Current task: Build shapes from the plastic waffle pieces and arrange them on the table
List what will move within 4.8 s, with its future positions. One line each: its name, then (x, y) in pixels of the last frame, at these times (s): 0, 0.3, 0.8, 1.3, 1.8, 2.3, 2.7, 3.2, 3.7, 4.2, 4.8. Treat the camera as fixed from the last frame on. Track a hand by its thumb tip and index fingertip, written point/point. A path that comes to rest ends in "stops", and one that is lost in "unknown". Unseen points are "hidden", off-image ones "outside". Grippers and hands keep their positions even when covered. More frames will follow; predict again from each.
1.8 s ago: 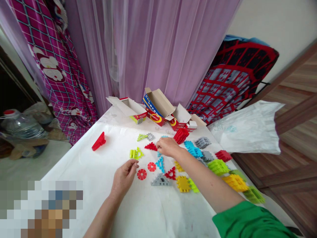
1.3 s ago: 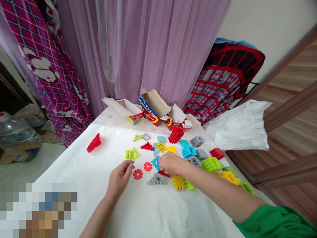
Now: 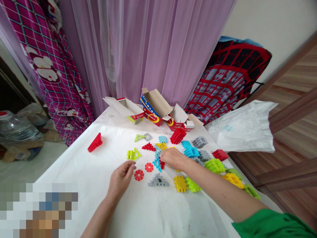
red triangle waffle piece: (162, 164) (161, 158) (145, 146) stops
lime green triangle piece: (137, 154) (137, 154) (137, 154) (137, 154) (137, 154) (137, 154) (137, 154) (134, 156) (131, 158) (132, 158) (135, 170)
lime green triangle piece: (139, 138) (139, 138) (139, 138) (139, 138) (139, 138) (134, 140) (136, 144) stops
left hand: (134, 165)/(135, 164) (132, 163)/(133, 163) (117, 156)/(118, 156) stops
right hand: (165, 161)/(164, 163) (165, 159)/(164, 159) (151, 146)/(151, 145) (149, 147)/(150, 145) (145, 139)/(142, 138) (139, 142)/(138, 141) (145, 136)/(145, 139) (136, 162)/(136, 158) (134, 157)/(134, 158) (137, 159)/(136, 159) (135, 179)/(137, 167)

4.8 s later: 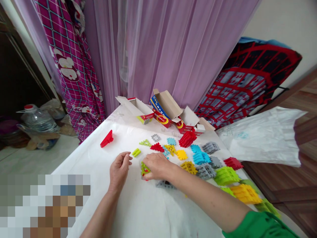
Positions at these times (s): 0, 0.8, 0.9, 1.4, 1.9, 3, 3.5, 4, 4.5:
lime green triangle piece: (145, 169) (145, 159) (144, 159) (144, 140) (144, 142) stops
red round wheel piece: (158, 169) (158, 169) (158, 169) (158, 169) (158, 169) (156, 169) (148, 172) (147, 178) (144, 158)
red round wheel piece: (147, 177) (147, 177) (147, 177) (147, 177) (147, 177) (147, 177) (147, 177) (147, 180) (143, 159)
right hand: (144, 178)/(146, 167) (148, 163)/(149, 162) (148, 163)/(148, 162) (149, 142)/(148, 142) (148, 144)/(148, 144) (158, 168)/(156, 165) (150, 175)/(147, 172) (148, 176)/(147, 173) (145, 156)/(145, 156)

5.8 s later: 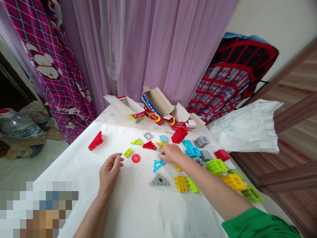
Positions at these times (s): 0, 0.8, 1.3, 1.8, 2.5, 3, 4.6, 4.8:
gray square waffle piece: (149, 136) (149, 136) (149, 136) (149, 136) (149, 136) (149, 136) hidden (158, 131)
blue triangle waffle piece: (158, 165) (158, 165) (153, 160) (152, 161) (151, 163) (147, 159) stops
light blue triangle waffle piece: (159, 151) (157, 155) hidden hidden hidden hidden (162, 159) (162, 159)
right hand: (161, 155)/(162, 156) (164, 161)/(159, 160) (158, 165)/(154, 163) unknown

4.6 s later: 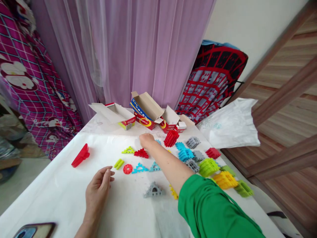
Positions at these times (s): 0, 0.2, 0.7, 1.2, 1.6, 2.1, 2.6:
gray square waffle piece: hidden (150, 137) (185, 198) (195, 211) (204, 214) (212, 220) (206, 212)
left hand: (111, 168)/(112, 168) (112, 169)/(112, 167) (113, 173)/(113, 170) (193, 213)/(177, 196) (197, 209)/(186, 207) (200, 214)/(189, 212) (202, 215)/(188, 210)
right hand: (141, 143)/(141, 140) (150, 137)/(149, 135) (181, 195)/(176, 185) (188, 205)/(184, 192) (201, 202)/(193, 193) (206, 202)/(198, 200) (199, 198)/(193, 194)

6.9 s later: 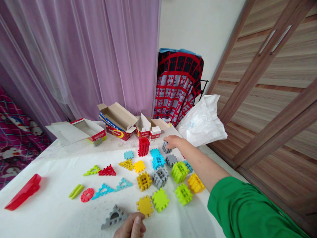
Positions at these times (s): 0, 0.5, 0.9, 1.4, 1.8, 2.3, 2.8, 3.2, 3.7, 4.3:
red plastic wedge tool: (26, 192) (26, 192) (26, 192) (26, 192) (26, 192) (26, 192) (29, 191) (68, 177) (87, 160) (116, 157)
right hand: (167, 148)/(164, 142) (172, 142)/(170, 135) (195, 147)/(190, 145) (174, 197)/(166, 192) (175, 205)/(166, 199) (179, 209)/(173, 200) (176, 212)/(171, 202) (174, 211)/(171, 201) (174, 209)/(170, 201) (175, 207)/(169, 202)

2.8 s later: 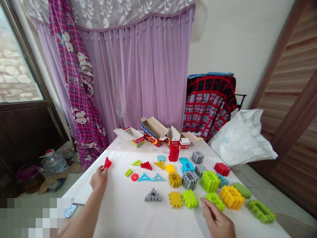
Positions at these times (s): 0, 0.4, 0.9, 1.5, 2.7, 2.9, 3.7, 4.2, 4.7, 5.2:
red plastic wedge tool: (107, 164) (124, 162) (134, 154) (152, 156) stops
left hand: (105, 167)/(102, 166) (121, 167)/(118, 166) (132, 159)/(129, 157) (134, 160)/(131, 158) (127, 193)/(127, 185) (127, 192)/(127, 185) (127, 185)/(127, 187) (127, 182)/(126, 184) (125, 176)/(125, 179) (124, 172)/(123, 173)
right hand: (205, 206)/(200, 201) (203, 205)/(200, 200) (203, 203)/(199, 200) (203, 203)/(198, 200) (188, 214)/(191, 227) (187, 214)/(191, 226) (184, 212)/(189, 228) (168, 204)/(172, 217) stops

